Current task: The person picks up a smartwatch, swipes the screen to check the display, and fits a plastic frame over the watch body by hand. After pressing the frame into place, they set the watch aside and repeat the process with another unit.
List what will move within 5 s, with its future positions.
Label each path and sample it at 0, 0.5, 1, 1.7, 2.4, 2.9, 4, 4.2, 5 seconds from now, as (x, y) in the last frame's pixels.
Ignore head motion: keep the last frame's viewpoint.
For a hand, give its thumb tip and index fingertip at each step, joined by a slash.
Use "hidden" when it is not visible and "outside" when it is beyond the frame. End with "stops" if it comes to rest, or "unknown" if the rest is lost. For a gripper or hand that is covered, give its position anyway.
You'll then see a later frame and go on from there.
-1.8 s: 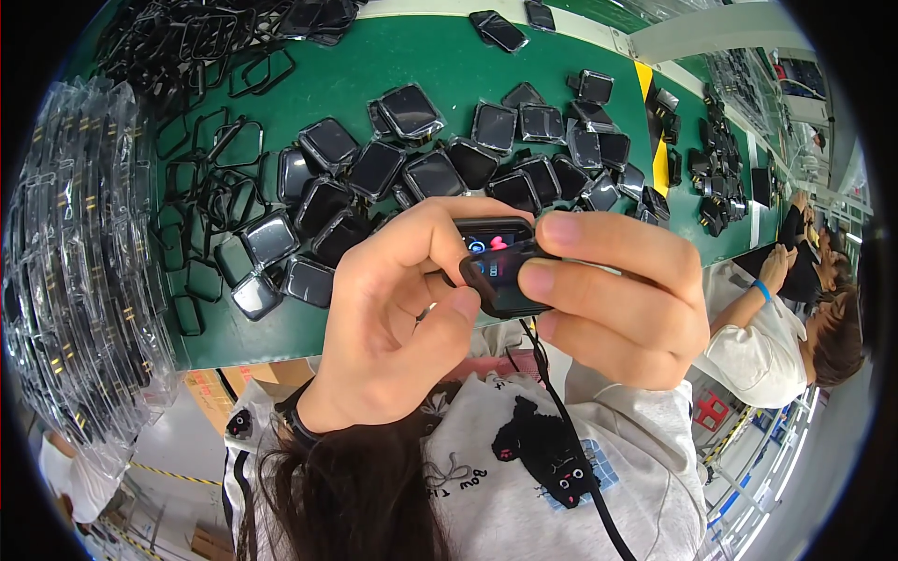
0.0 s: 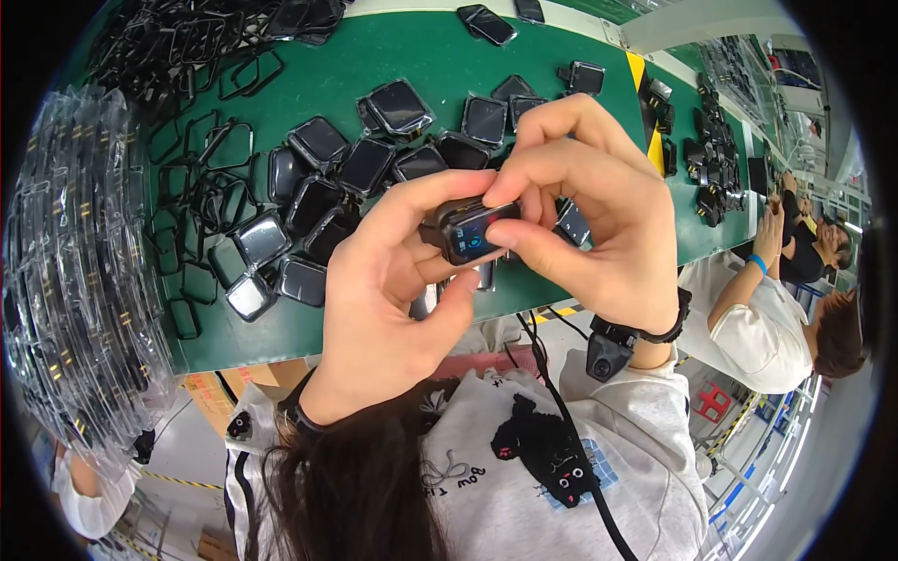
black smartwatch body: (474, 231) (484, 258) (507, 290) (572, 284) (634, 164) hidden hidden hidden hidden
tinted watch screen cover: (481, 233) (484, 250) (508, 283) (574, 281) (634, 161) hidden hidden hidden hidden
black smartwatch body: hidden hidden hidden hidden hidden (293, 205) (371, 210) (379, 233) (526, 246)
thin black plastic frame: hidden hidden hidden hidden hidden (250, 72) (376, 200) (404, 202) (519, 218)
left hand: (470, 279)/(475, 170) (465, 262)/(463, 213) (499, 296)/(500, 276) (549, 286)/(565, 257) (549, 240)/(544, 196) (282, 227)/(289, 161) (373, 246)/(366, 161) (376, 246)/(389, 184) (498, 223)/(521, 197)
right hand: (505, 238)/(503, 195) (495, 281)/(497, 227) (506, 312)/(521, 263) (570, 291)/(589, 260) (630, 185)/(635, 148) (306, 76)/(296, 57) (404, 187)/(383, 173) (401, 234)/(399, 211) (567, 268)/(566, 265)

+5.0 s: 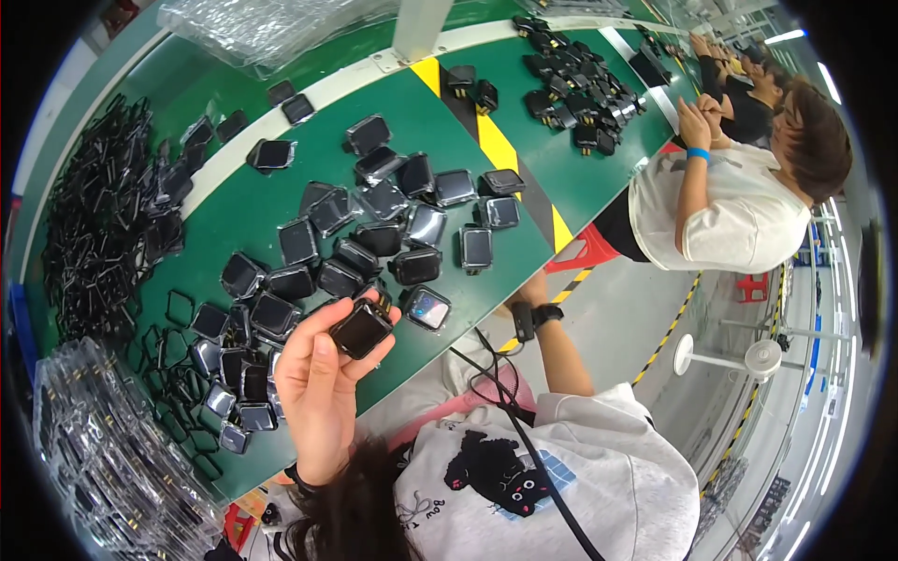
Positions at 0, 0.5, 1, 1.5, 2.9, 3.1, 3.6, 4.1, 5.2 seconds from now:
black smartwatch body: (361, 330) (336, 330) (242, 370) (210, 385) hidden (209, 377) (223, 373) (229, 367) (285, 384)
tinted watch screen cover: hidden hidden hidden hidden (251, 421) (251, 407) (191, 389) (186, 388) (281, 377)
thin black plastic frame: (315, 329) (363, 309) (240, 367) (209, 385) hidden (209, 376) (222, 372) (229, 366) hidden
left hand: (318, 333)/(343, 291) (331, 371)/(318, 291) (267, 381)/(227, 338) (221, 406)/(192, 363) unknown
right hand: (517, 268)/(516, 266) (381, 309)/(387, 296) (232, 359)/(222, 349) (178, 347)/(173, 339) (265, 414)/(261, 425) (270, 407)/(267, 412) (221, 410)/(177, 362) (211, 398)/(162, 354) (294, 407)/(273, 373)

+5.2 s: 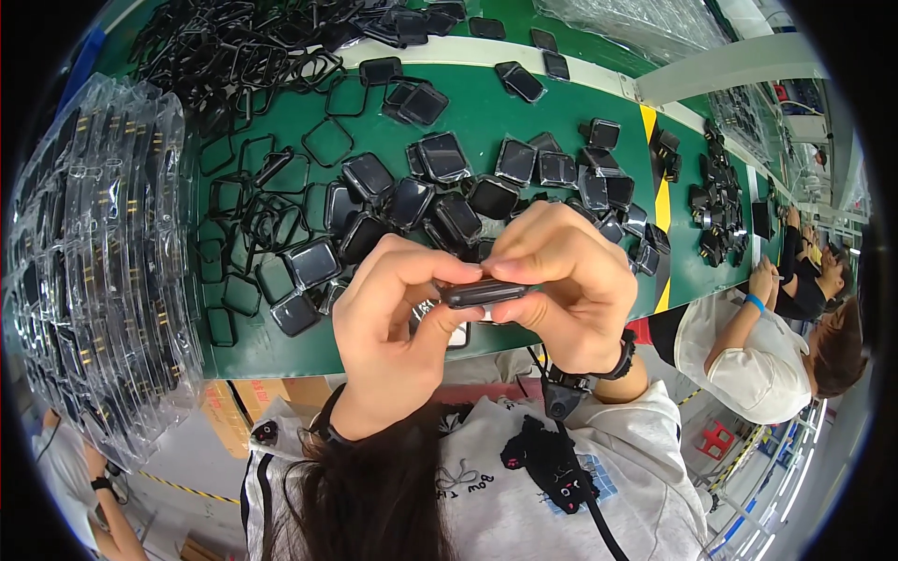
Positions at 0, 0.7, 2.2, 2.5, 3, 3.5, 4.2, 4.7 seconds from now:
black smartwatch body: (484, 295) (522, 300) hidden hidden hidden hidden hidden hidden
tinted watch screen cover: (484, 286) (523, 294) hidden hidden hidden hidden hidden hidden
black smartwatch body with rainbow dial: hidden hidden (359, 245) (349, 209) (358, 228) (399, 235) (389, 232) (400, 204)
tinted watch screen cover: (425, 104) (425, 104) (420, 114) (469, 132) (470, 127) (470, 127) (470, 127) (450, 231)
thin black plastic frame: hidden hidden (393, 103) (393, 103) (395, 113) (396, 231) (389, 230) (399, 202)
left hand: (470, 295)/(463, 268) (518, 312)/(526, 257) (377, 273)/(366, 204) (346, 232)/(337, 173) (354, 236)/(344, 184) (400, 260)/(378, 188) (378, 251)/(377, 198) (399, 240)/(366, 166)
right hand: (485, 324)/(494, 277) (527, 319)/(538, 299) (442, 99)/(428, 87) (467, 114)/(463, 99) (435, 141)/(409, 104) (448, 239)/(390, 212) (502, 135)/(475, 97) (469, 248)/(437, 189)

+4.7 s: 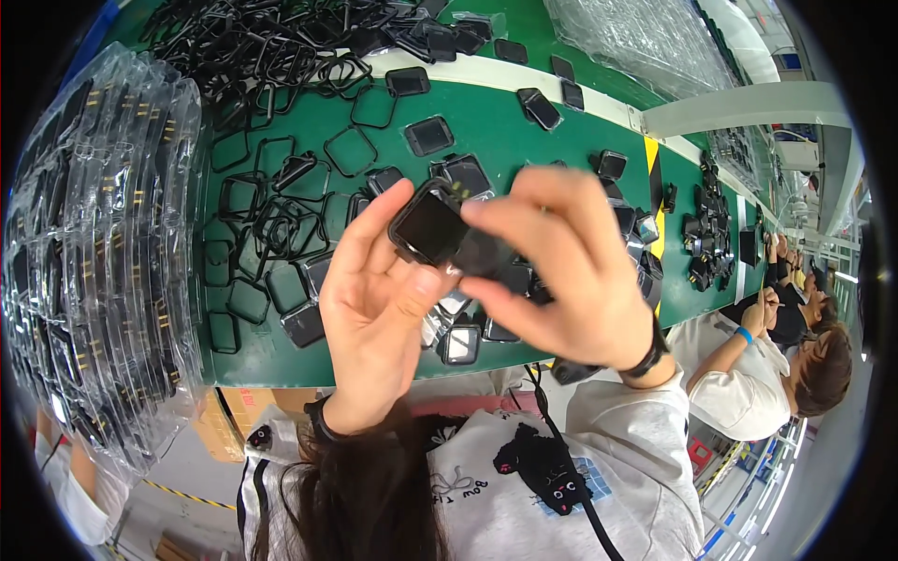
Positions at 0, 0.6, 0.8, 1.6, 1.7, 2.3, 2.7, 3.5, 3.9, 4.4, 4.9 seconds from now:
black smartwatch body with rainbow dial: (431, 224) (487, 269) (484, 273) (495, 283) (495, 282) (487, 263) (499, 283) (570, 293) (564, 283) (666, 315) (697, 397)
tinted watch screen cover: (481, 255) (522, 323) (518, 328) (503, 328) (503, 327) (522, 291) (506, 284) (584, 331) (586, 310) (680, 334) (705, 403)
thin black plastic frame: (431, 223) (488, 269) (485, 273) (496, 283) (495, 282) (488, 262) hidden hidden hidden hidden hidden
left hand: (430, 261)/(396, 183) (491, 316)/(452, 204) (485, 317)/(448, 208) (468, 337)/(489, 239) (471, 334)/(492, 235) (467, 306)/(467, 213) (485, 327)/(491, 232) (572, 457)/(549, 236) (610, 376)/(504, 203) (687, 380)/(657, 252) (682, 455)/(698, 365)
right hand: (490, 270)/(473, 215) (538, 335)/(540, 342) (538, 335)/(537, 344) (525, 349)/(530, 351) (526, 352)/(529, 352) (538, 301)/(546, 273) (514, 284)/(513, 254) (604, 354)/(638, 266) (610, 321)/(630, 245) (684, 354)/(711, 305) (710, 425)/(726, 385)

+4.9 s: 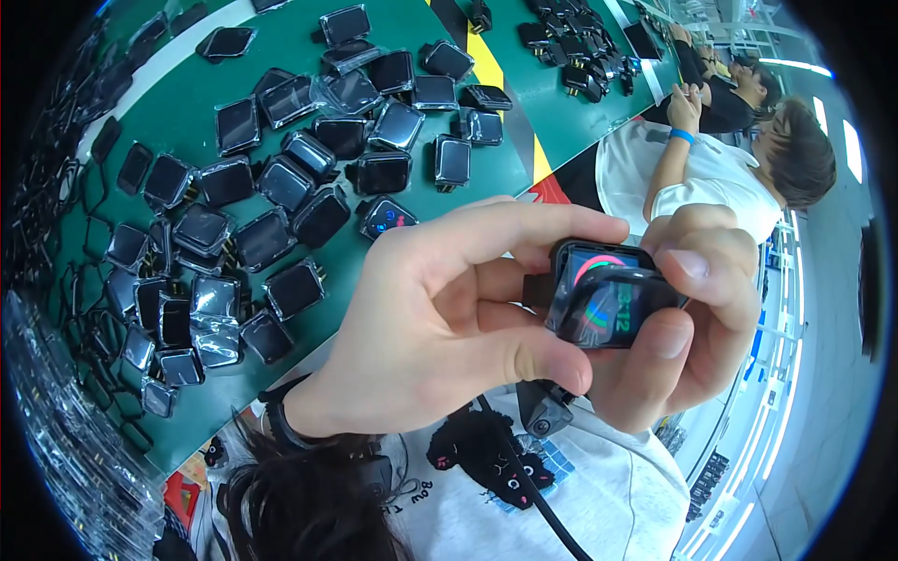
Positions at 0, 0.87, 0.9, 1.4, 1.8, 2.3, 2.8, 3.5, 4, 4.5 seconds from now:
black smartwatch body with rainbow dial: (603, 285) (344, 302) (337, 302) (287, 269) (296, 281) (307, 295) (298, 303) (506, 144) (450, 162) (388, 226)
tinted watch screen cover: (615, 309) (342, 293) (335, 294) (285, 263) (294, 275) (305, 289) (296, 296) hidden hidden hidden
left hand: (594, 432)/(593, 215) (325, 293)/(304, 247) (315, 295)/(293, 254) (297, 291)/(267, 247) (276, 289)/(260, 263) (306, 309)/(226, 283) (304, 319)/(244, 332) (349, 257)/(330, 194) (252, 283)/(212, 235) (335, 287)/(301, 234)
right hand: (650, 345)/(658, 245) (352, 313)/(343, 254) (341, 322)/(330, 265) (303, 269)/(297, 228) (305, 288)/(294, 263) (322, 304)/(312, 250) (316, 341)/(301, 266) (503, 152)/(506, 119) (438, 179)/(451, 141) (397, 242)/(370, 214)

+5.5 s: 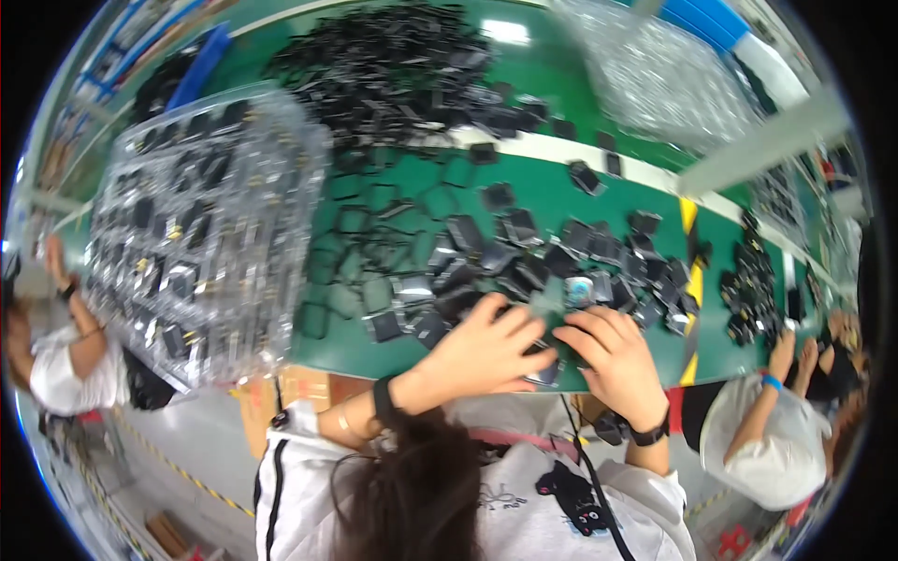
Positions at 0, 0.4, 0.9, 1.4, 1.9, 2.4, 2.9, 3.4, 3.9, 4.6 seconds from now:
black smartwatch body with rainbow dial: (578, 351) (587, 340) (592, 330) (583, 329) (583, 330) stops
black smartwatch with blue lit screen: (543, 369) (558, 371) (502, 321) (111, 161) (115, 165) (117, 167) (111, 154) (122, 150) stops
left hand: (525, 380)/(546, 342) (541, 386)/(563, 350) (515, 361)/(506, 286) (128, 136)/(127, 120) (139, 127)/(142, 129) (115, 173)/(114, 164) (107, 153)/(110, 168) (119, 152)/(120, 146) (107, 176)/(107, 149) (106, 186)/(113, 163)
right hand: (585, 363)/(566, 336) (597, 351)/(580, 318) (586, 337)/(589, 306) stops

